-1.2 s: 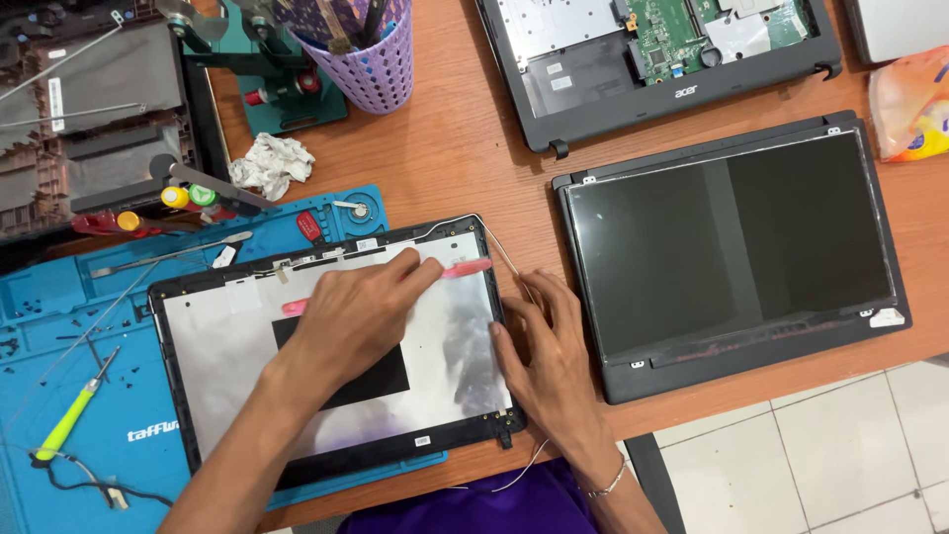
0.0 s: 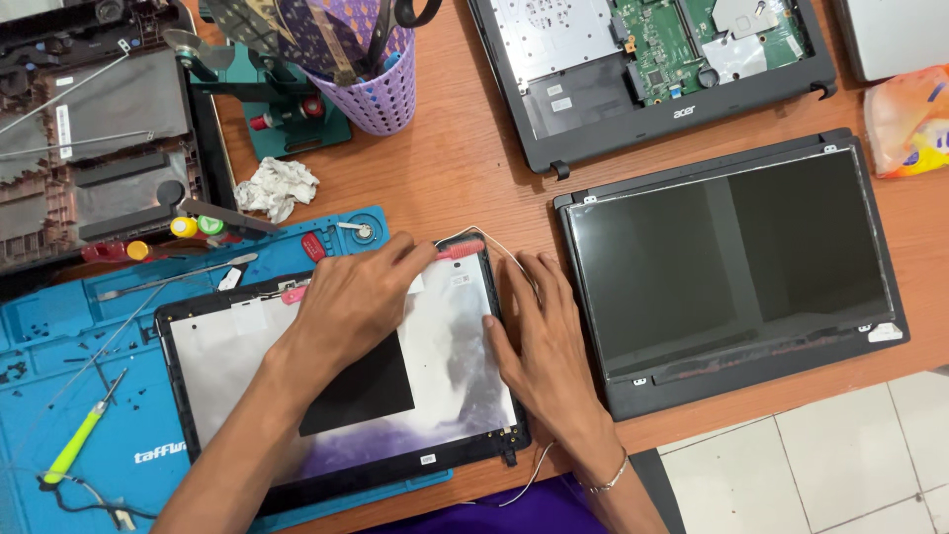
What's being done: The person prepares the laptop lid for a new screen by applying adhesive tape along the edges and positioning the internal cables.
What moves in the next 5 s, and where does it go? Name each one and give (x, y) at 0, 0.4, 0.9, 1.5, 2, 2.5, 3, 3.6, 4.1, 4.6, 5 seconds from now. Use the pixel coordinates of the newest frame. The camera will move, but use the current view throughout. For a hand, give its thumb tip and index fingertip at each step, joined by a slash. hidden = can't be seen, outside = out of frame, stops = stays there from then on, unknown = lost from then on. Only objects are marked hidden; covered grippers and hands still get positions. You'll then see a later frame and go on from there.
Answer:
pink pry tool: (448, 254) (444, 242) (438, 235) (441, 230) (446, 224) (454, 226) (455, 222) (448, 231) (447, 235) (454, 232) (452, 250)
left hand: (401, 293)/(422, 254) (397, 289)/(416, 250) (400, 286)/(407, 245) (395, 276)/(410, 235) (397, 255)/(419, 225) (402, 253)/(430, 225) (402, 246)/(431, 222) (396, 263)/(421, 231) (394, 269)/(415, 236) (400, 259)/(431, 228) (399, 274)/(423, 249)
right hand: (491, 319)/(513, 258) (491, 298)/(498, 249) (492, 292)/(497, 260) (492, 295)/(495, 242) (493, 291)/(494, 249) (494, 291)/(495, 251) (495, 290)/(494, 250) (494, 291)/(494, 249) (493, 289)/(496, 247) (495, 290)/(496, 249) (493, 287)/(496, 262)

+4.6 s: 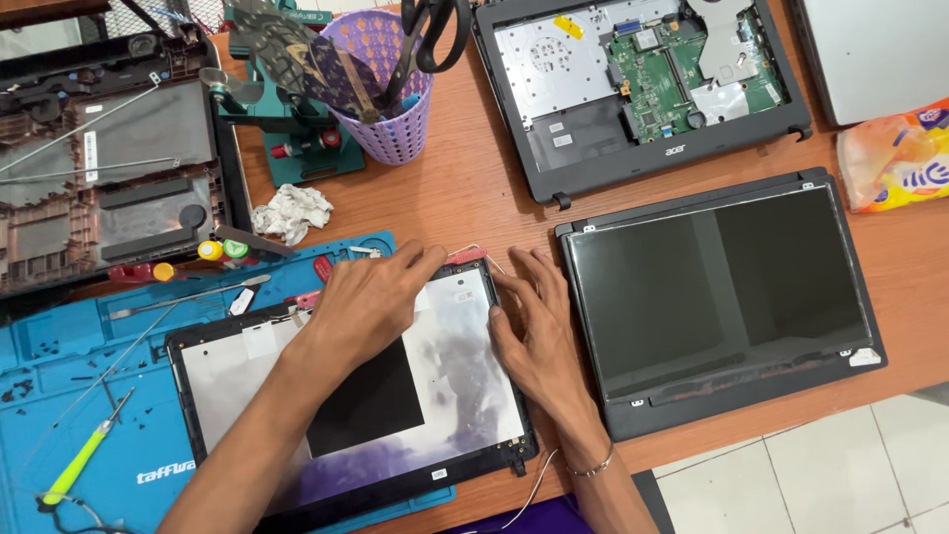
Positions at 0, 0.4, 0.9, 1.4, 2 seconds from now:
pink pry tool: (454, 260) (452, 277) (453, 286) (453, 288) (422, 264)
left hand: (402, 286)/(432, 256) (401, 300)/(424, 276) (402, 307)/(427, 287) (406, 309)/(429, 285) (370, 288)/(392, 271)
right hand: (494, 315)/(494, 275) (491, 312)/(494, 288) (491, 312)/(495, 291) stops

